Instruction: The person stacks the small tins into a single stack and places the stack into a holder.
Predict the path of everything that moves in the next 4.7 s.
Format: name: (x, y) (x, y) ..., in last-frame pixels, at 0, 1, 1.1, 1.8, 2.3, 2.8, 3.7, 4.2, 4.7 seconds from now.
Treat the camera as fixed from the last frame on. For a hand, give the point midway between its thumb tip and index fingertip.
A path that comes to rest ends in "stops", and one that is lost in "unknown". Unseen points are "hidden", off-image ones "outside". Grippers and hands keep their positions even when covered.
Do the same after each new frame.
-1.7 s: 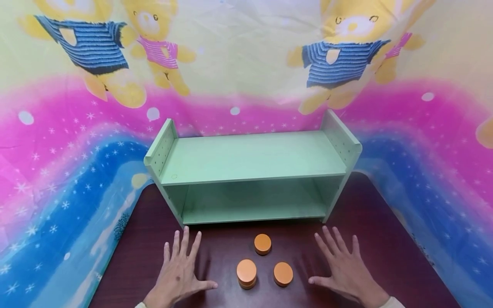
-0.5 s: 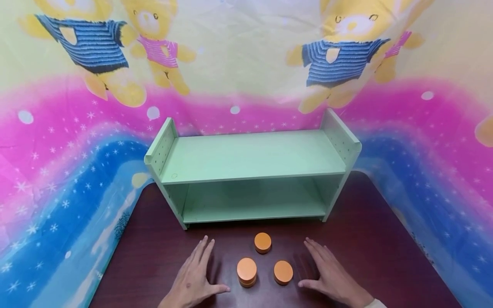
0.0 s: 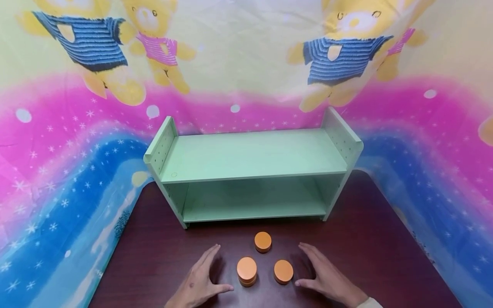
small round orange tin: (283, 272) (283, 272) (283, 272) (283, 272) (283, 271) (281, 270) (276, 265) (272, 263) (266, 262)
left hand: (229, 267) (242, 274) (243, 274) (247, 273) stops
right hand: (299, 264) (290, 269) (288, 269) (284, 271) (283, 271) (283, 269) (277, 265) (274, 264) (267, 261)

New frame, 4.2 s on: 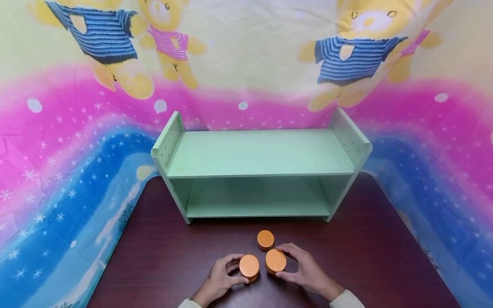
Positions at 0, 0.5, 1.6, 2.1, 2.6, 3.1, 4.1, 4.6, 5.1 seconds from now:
small round orange tin: (276, 262) (269, 260) (258, 261) (252, 263) stops
right hand: (277, 262) (271, 260) (258, 261) (253, 262) unknown

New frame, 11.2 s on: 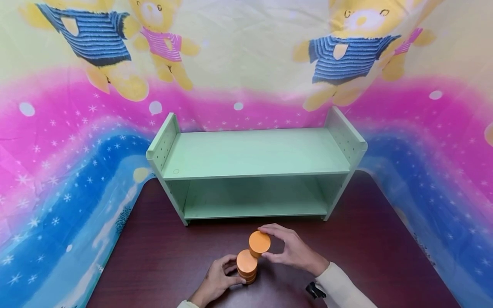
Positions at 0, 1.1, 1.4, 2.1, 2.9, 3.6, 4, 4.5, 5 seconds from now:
small round orange tin: (260, 244) (249, 254) stops
right hand: (263, 244) (253, 255) (252, 256) (251, 257) (253, 257) (258, 262) (257, 267) (255, 271) (251, 274)

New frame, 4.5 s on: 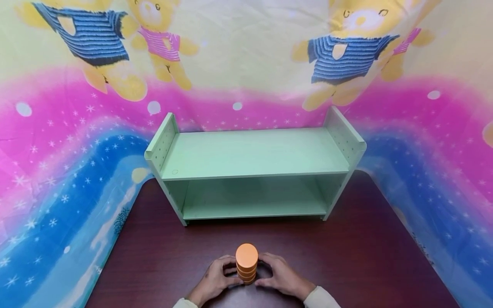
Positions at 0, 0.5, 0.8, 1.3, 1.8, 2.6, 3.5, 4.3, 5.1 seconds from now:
stacked pair of orange tins: (246, 279) (246, 279) (246, 279) (247, 278) (248, 275) (252, 268) (256, 262) (258, 255) (259, 246)
small round orange tin: (246, 272) (246, 272) (246, 272) (247, 271) (249, 268) (253, 259) (257, 251) (259, 243) (260, 234)
small round orange tin: (246, 257) (246, 257) (247, 257) (247, 257) (249, 252) (253, 244) (258, 234) (260, 225) (261, 215)
left hand: (246, 274) (246, 274) (246, 274) (246, 274) (247, 271) (251, 264) (256, 257) (257, 251) (258, 242)
right hand: (255, 271) (250, 275) (249, 274) (247, 273) (249, 269) (253, 262) (257, 254) (260, 249) (261, 241)

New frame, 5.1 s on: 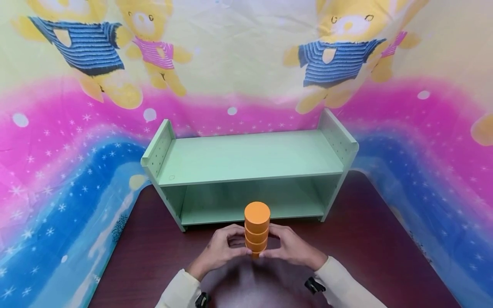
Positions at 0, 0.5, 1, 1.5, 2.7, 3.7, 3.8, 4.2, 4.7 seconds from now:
stacked pair of orange tins: (256, 249) (256, 242) (256, 237) (256, 230) (257, 208) (257, 182) (257, 180) (256, 174) (254, 168)
small round orange tin: (257, 236) (256, 229) (257, 222) (257, 214) (257, 190) (257, 161) (257, 159) (257, 152) (254, 147)
small round orange tin: (257, 217) (257, 209) (257, 202) (258, 194) (258, 168) (258, 139) (257, 137) (257, 129) (255, 125)
left hand: (255, 245) (255, 238) (255, 233) (255, 226) (255, 204) (255, 179) (254, 178) (254, 171) (253, 165)
right hand: (258, 244) (258, 237) (258, 231) (260, 224) (260, 204) (260, 182) (260, 180) (260, 174) (258, 167)

